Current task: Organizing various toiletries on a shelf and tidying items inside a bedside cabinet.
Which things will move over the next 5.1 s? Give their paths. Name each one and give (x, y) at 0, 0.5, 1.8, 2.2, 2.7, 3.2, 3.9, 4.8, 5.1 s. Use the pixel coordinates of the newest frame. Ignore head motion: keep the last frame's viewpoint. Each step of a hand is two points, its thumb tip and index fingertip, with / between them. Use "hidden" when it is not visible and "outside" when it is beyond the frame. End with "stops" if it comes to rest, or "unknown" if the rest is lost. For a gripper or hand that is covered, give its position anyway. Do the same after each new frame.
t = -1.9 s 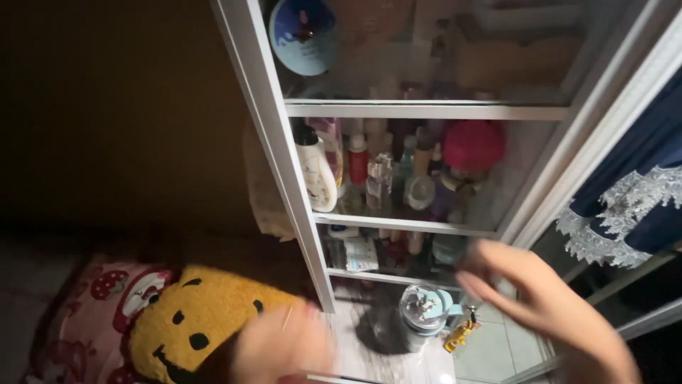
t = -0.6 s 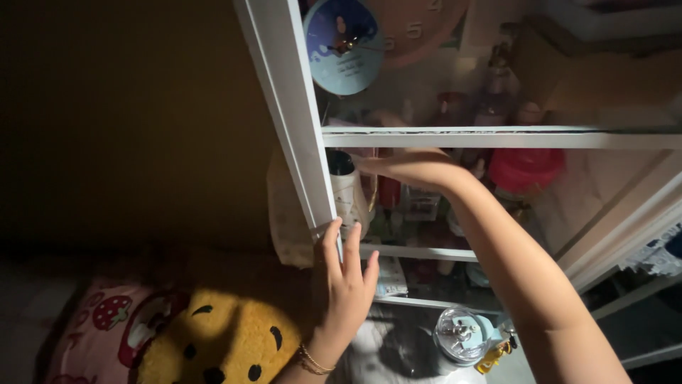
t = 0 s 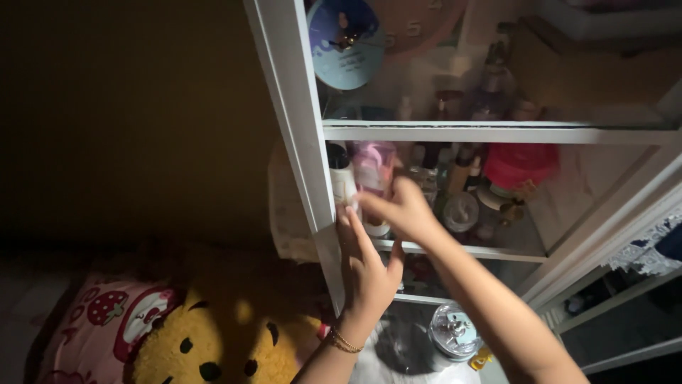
pink-purple cosmetic tube: (373, 176) (401, 196) (340, 259) (339, 260) (334, 257) (334, 265) (355, 215) (341, 163) (344, 165)
white lotion bottle with black cap: (342, 187) (342, 187) (342, 187) (342, 187) (336, 193) (341, 184) (341, 165) hidden hidden
left hand: (395, 242)/(349, 209) (395, 246)/(357, 217) (377, 269)/(348, 242) (375, 270)/(342, 244) (371, 268)/(335, 244) (370, 261)/(322, 253) (382, 239)/(333, 223) (377, 208)/(342, 188) (366, 209)/(344, 181)
right hand: (361, 194)/(368, 189) (390, 218)/(398, 186) (339, 159)/(346, 132) (335, 179)/(343, 141) (330, 178)/(340, 157) (348, 167)/(356, 150) (341, 146)/(344, 131) (361, 154)/(358, 145) (373, 155)/(356, 121)

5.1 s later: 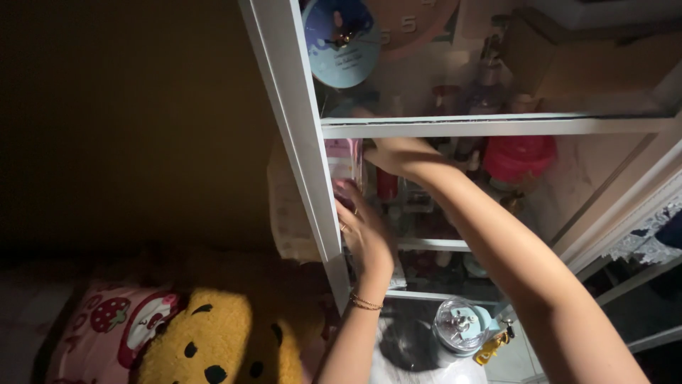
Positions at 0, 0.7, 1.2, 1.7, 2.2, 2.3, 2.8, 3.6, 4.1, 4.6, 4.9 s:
pink-purple cosmetic tube: (341, 165) (331, 164) (349, 123) stops
white lotion bottle with black cap: hidden (378, 181) (363, 193) (352, 192) stops
clear square perfume bottle: (417, 195) (417, 195) (417, 195) (417, 195) (417, 195) (417, 195) (417, 195) (416, 186) (415, 166) (410, 164) (403, 164)
clear rounded bottle: (451, 215) (451, 215) (451, 215) (451, 215) (451, 215) (451, 215) (451, 215) (451, 215) (480, 215) (478, 212) (470, 210)
left hand: (365, 211)/(342, 182) (354, 194)/(329, 173) (385, 241)/(346, 204) (389, 225)/(353, 193) (377, 235)/(364, 217) (376, 234)/(365, 218) (388, 237)/(357, 212) (426, 213)/(422, 191) (419, 208)/(398, 166) (442, 154)/(443, 136) (438, 153)/(439, 138)
right hand: (370, 155)/(353, 121) (373, 161)/(383, 130) (366, 172)/(364, 146) (373, 148)/(377, 139) (375, 150)/(378, 132) (372, 149)/(376, 137) (395, 156)/(393, 143) (417, 169)/(414, 148) (461, 236)/(465, 199) (453, 230)/(477, 191) (454, 227)/(472, 198)

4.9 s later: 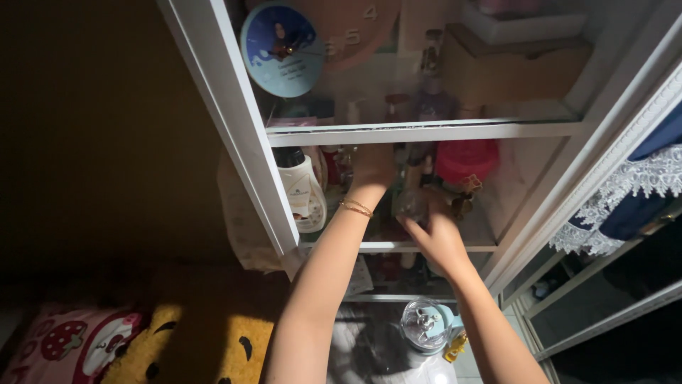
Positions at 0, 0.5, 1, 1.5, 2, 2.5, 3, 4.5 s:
clear square perfume bottle: (347, 160) (347, 165) (346, 172) (344, 184) (344, 184) (344, 184) (344, 184) hidden
clear rounded bottle: (409, 202) (394, 197) (376, 206) (362, 213) stops
plastic pack of cotton swabs: (359, 274) (359, 274) (359, 274) (359, 274) (376, 294) (398, 337) (448, 293) (393, 250)
left hand: (386, 149)/(386, 134) (372, 150)/(366, 136) (353, 158)/(350, 150) (358, 293)/(361, 277) (349, 337)/(348, 329) (386, 339)/(377, 312) (428, 298)/(420, 296) (380, 259)/(375, 235)
right hand: (401, 219)/(417, 190) (390, 210)/(402, 181) (359, 199)/(358, 172) (388, 287)/(387, 273) (368, 323)/(366, 310) (420, 317)/(413, 317) (466, 290)/(472, 292) (402, 259)/(407, 239)

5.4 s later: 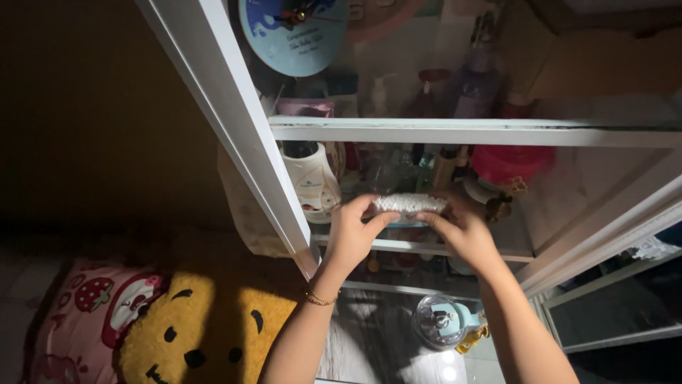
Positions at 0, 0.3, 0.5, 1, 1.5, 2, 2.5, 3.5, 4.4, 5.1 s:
plastic pack of cotton swabs: (409, 208) (415, 214) (457, 230) (463, 296) (530, 279) (587, 220) (594, 217) (588, 220) (557, 237) (557, 237)
left hand: (395, 213)/(387, 198) (393, 236)/(379, 214) (367, 283)/(357, 262) (380, 299)/(368, 278) (524, 257)/(530, 237) (577, 207)/(567, 176) (575, 228)/(574, 203) (582, 208)/(580, 143) (456, 312)/(475, 285) (401, 307)/(398, 292)
right hand: (425, 216)/(427, 193) (433, 230)/(435, 207) (471, 244)/(475, 223) (490, 302)/(485, 281) (559, 311)/(578, 277) (616, 251)/(635, 232) (640, 234)/(649, 229) (657, 289)/(638, 244) (564, 333)/(560, 311) (492, 285)/(491, 280)

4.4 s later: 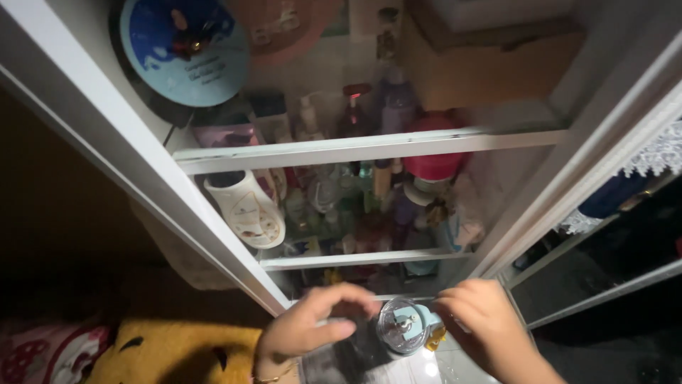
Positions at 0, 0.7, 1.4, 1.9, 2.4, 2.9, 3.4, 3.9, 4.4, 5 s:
left hand: (356, 315)/(370, 286) (335, 319)/(332, 305) (347, 247)/(343, 243) (343, 246)/(342, 247) (334, 266)/(336, 264) (325, 278)/(324, 277) (327, 271)/(327, 267) (339, 257)/(341, 247) (342, 257)/(345, 250) (368, 238)/(368, 226)
right hand: (449, 311)/(440, 293) (415, 279)/(414, 274) (379, 243)/(384, 245) (383, 243)/(387, 237) (382, 257)/(381, 255) (336, 245)/(340, 243) (341, 244)/(340, 229) (357, 261)/(361, 259) (358, 276)/(361, 260) (399, 246)/(406, 229)

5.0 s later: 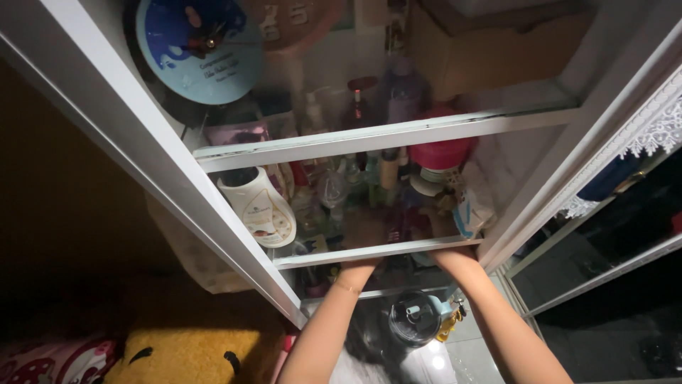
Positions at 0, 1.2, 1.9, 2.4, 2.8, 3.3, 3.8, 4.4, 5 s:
left hand: (384, 223)/(382, 211) (373, 229)/(369, 226) (314, 237)/(303, 216) (315, 238)/(301, 219) (325, 261)/(317, 237) (321, 264)/(312, 243) (347, 314)/(335, 303) (334, 288)/(330, 284) (335, 321)/(313, 304)
right hand: (414, 231)/(420, 213) (392, 230)/(391, 219) (366, 224)/(372, 219) (347, 266)/(349, 261) (365, 260)/(361, 251) (370, 273)/(367, 266) (372, 335)/(372, 333) (349, 308)/(349, 306) (328, 301)/(330, 298)

